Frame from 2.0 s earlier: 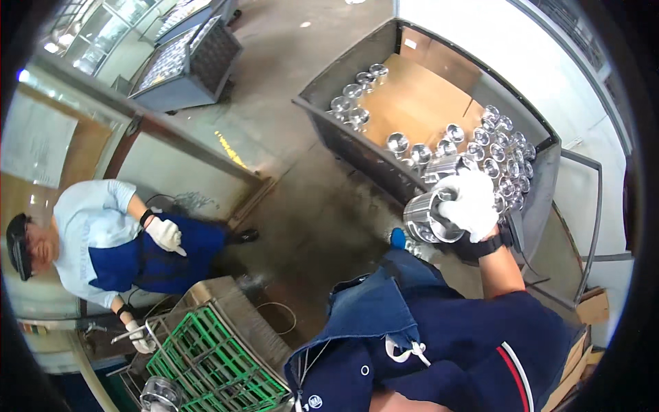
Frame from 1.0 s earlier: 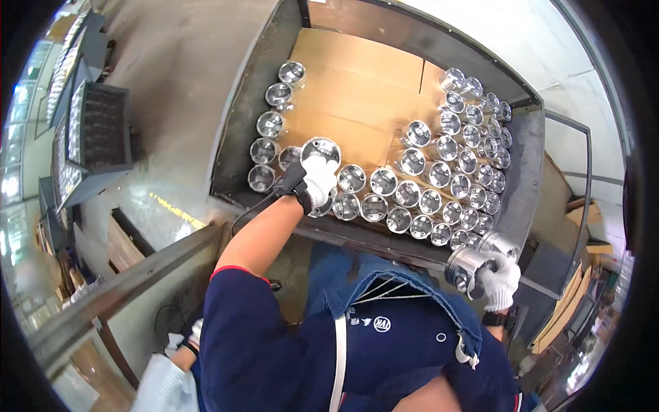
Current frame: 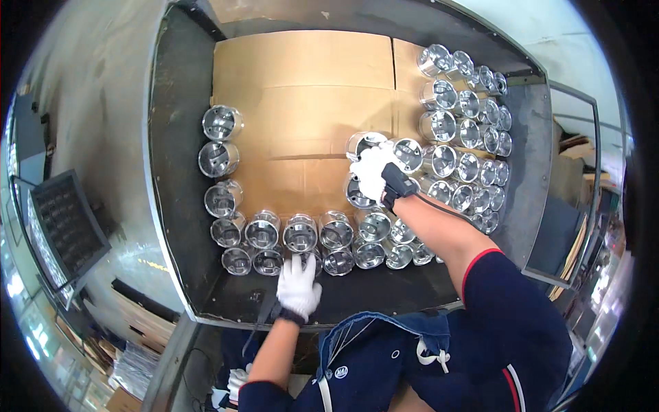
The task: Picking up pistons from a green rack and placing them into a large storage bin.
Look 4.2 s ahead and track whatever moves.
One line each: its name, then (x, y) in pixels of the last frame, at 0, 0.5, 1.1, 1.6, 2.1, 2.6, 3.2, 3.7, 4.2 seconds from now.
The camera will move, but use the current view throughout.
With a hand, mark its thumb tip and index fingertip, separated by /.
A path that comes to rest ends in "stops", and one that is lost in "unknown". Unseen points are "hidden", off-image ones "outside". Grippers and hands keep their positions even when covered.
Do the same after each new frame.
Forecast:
pair of shiny metal pistons: (366, 170) (379, 169) (379, 169) (379, 169) hidden hidden hidden hidden hidden
left hand: (315, 284)/(311, 256) (311, 309)/(305, 301) (307, 288)/(295, 289) (337, 267)/(326, 256) (444, 276)/(443, 264) (462, 328)/(464, 319) (483, 349)/(486, 344) (459, 366)/(460, 361) (439, 390)/(437, 385)
right hand: (363, 177)/(361, 176) (362, 193)/(356, 180) (440, 264)/(455, 244) (426, 313)/(446, 297) (436, 342)/(447, 341) (422, 400)/(406, 402) outside outside outside

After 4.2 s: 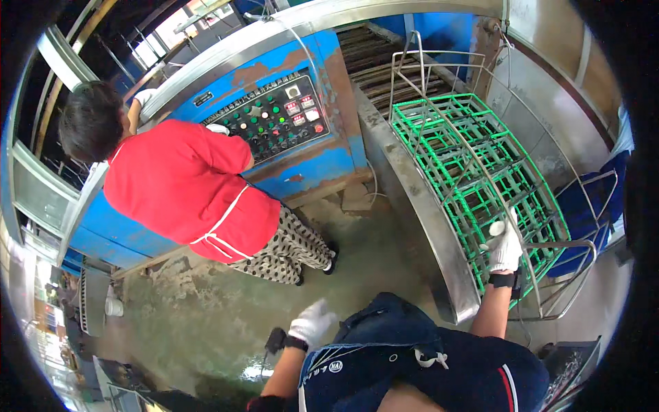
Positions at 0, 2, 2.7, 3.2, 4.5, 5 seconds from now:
green grid rack with metal frame: (477, 185) (443, 258) (446, 265) (428, 290) (269, 349) (199, 346)
left hand: (336, 315)/(324, 303) (399, 333)/(395, 348) (364, 348)/(366, 351) (361, 376)/(364, 380) outside outside
right hand: (513, 213)/(503, 210) (550, 201)/(553, 200) (536, 216)/(547, 223) (546, 257)/(539, 248) (283, 278)/(299, 280) (163, 297)/(171, 290)

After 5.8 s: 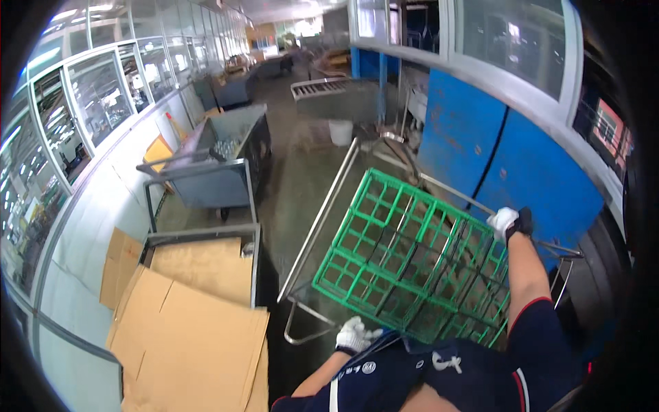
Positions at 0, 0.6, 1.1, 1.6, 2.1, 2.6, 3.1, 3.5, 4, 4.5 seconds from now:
green grid rack with metal frame: (417, 260) (371, 183) (351, 147) (330, 127) (321, 114) (315, 111) (313, 101) (315, 89) (316, 90) (292, 90)
left hand: (358, 319)/(355, 326) (330, 223)/(329, 227) (315, 175)/(315, 177) (298, 155)/(298, 155) (298, 136)/(299, 136) (296, 117)/(297, 116) (292, 93)/(295, 95) (293, 72)/(297, 75) (302, 77)/(304, 77) (305, 89)/(308, 94)
right hand: (487, 223)/(497, 225) (420, 141)/(430, 144) (383, 107)/(391, 108) (346, 86)/(355, 87) (331, 75)/(337, 75) (324, 74)/(325, 76) (319, 81)/(322, 85) (332, 64)/(334, 65) (337, 73)/(338, 73) (331, 73)/(330, 71)

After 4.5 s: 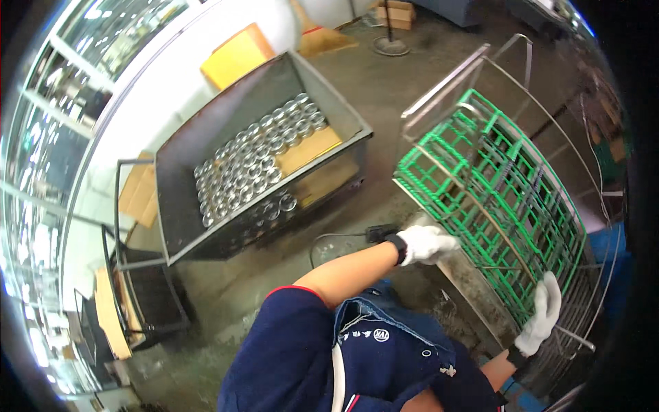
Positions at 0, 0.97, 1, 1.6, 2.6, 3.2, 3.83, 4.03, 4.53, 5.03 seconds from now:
pair of shiny metal pistons: hidden (284, 196) (284, 196) (284, 196) (307, 160) (297, 202) (552, 275) (567, 260) (546, 266) (563, 253)
pair of shiny metal pistons: hidden (269, 205) (269, 205) (269, 205) (260, 207) (216, 242) (266, 265) (309, 266) (447, 249) (524, 212)
left hand: (456, 242)/(449, 253) (215, 234)/(207, 233) (215, 231)/(208, 228) (263, 221)/(266, 211) (262, 209)/(259, 213) (196, 228)/(212, 229) (284, 240)/(302, 242) (329, 244)/(345, 244) (468, 226)/(470, 218) (531, 204)/(525, 197)
right hand: (537, 291)/(547, 275) (279, 173)/(277, 158) (283, 174)/(283, 161) (295, 204)/(292, 202) (307, 168)/(311, 164) (303, 202)/(306, 193) (561, 274)/(568, 270) (568, 253)/(573, 259) (549, 255)/(551, 259) (567, 190)/(567, 187)

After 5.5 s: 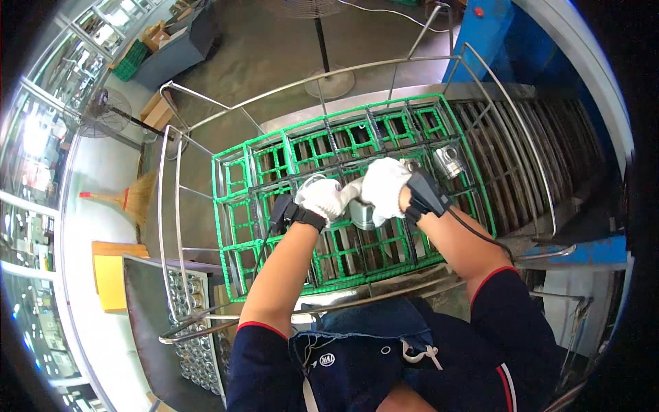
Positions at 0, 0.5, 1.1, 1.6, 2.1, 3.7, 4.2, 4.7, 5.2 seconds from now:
pair of shiny metal pistons: (343, 201) (357, 193) (331, 201) (329, 195) hidden hidden hidden hidden hidden
pair of shiny metal pistons: hidden hidden hidden hidden hidden (218, 325) (221, 329) (221, 336) (202, 383)
pair of shiny metal pistons: hidden hidden hidden hidden hidden (246, 363) (259, 360) (193, 388) outside
left hand: (357, 187)/(340, 204) (357, 189)/(347, 186) (312, 323)/(287, 299) (303, 371)/(292, 366) (268, 401)/(262, 396) (244, 359)/(252, 360) (261, 363)/(265, 364) (193, 386)/(200, 383) outside
right hand: (374, 206)/(377, 197) (362, 197)/(351, 179) (313, 209)/(319, 196) (312, 178)/(315, 167) (214, 357)/(199, 342) (225, 329)/(224, 326) (226, 332)/(223, 329) (223, 339)/(225, 334) (209, 383)/(197, 376)

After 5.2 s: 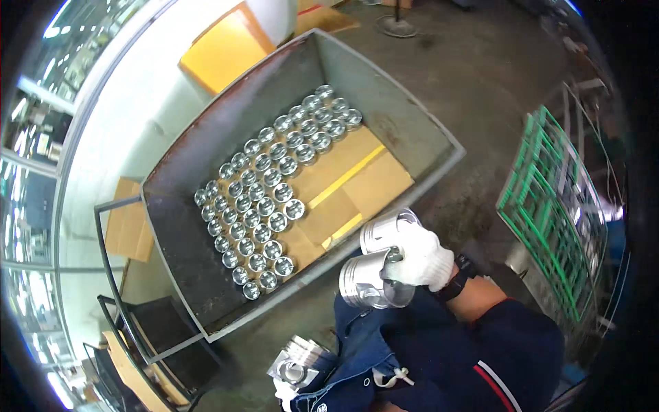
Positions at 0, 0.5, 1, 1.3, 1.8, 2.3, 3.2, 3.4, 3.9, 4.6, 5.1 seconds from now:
pair of shiny metal pistons: (381, 262) (578, 308) (599, 238) (586, 235) (589, 227) (593, 225) (593, 225) (593, 225) hidden hidden hidden
pair of shiny metal pistons: (301, 364) (347, 370) (477, 307) (529, 286) (586, 212) (577, 186) (576, 186) (576, 186) hidden hidden hidden
left hand: (291, 329)/(290, 317) (383, 317)/(373, 298) (500, 283)/(480, 270) (551, 265)/(531, 252) (596, 203)/(595, 201) (585, 199)/(576, 192) (591, 259)/(587, 250) (588, 293)/(577, 291) (374, 349)/(368, 346) (243, 268)/(255, 274) (287, 258)/(291, 262)
right hand: (387, 267)/(375, 243) (583, 309)/(591, 292) (602, 239)/(603, 239) (590, 235)/(590, 237) (595, 213)/(592, 219) (584, 218)/(587, 217) (595, 233)/(592, 226) (605, 292)/(603, 282) (461, 324)/(452, 301) (316, 220)/(310, 202) (303, 209)/(299, 208)

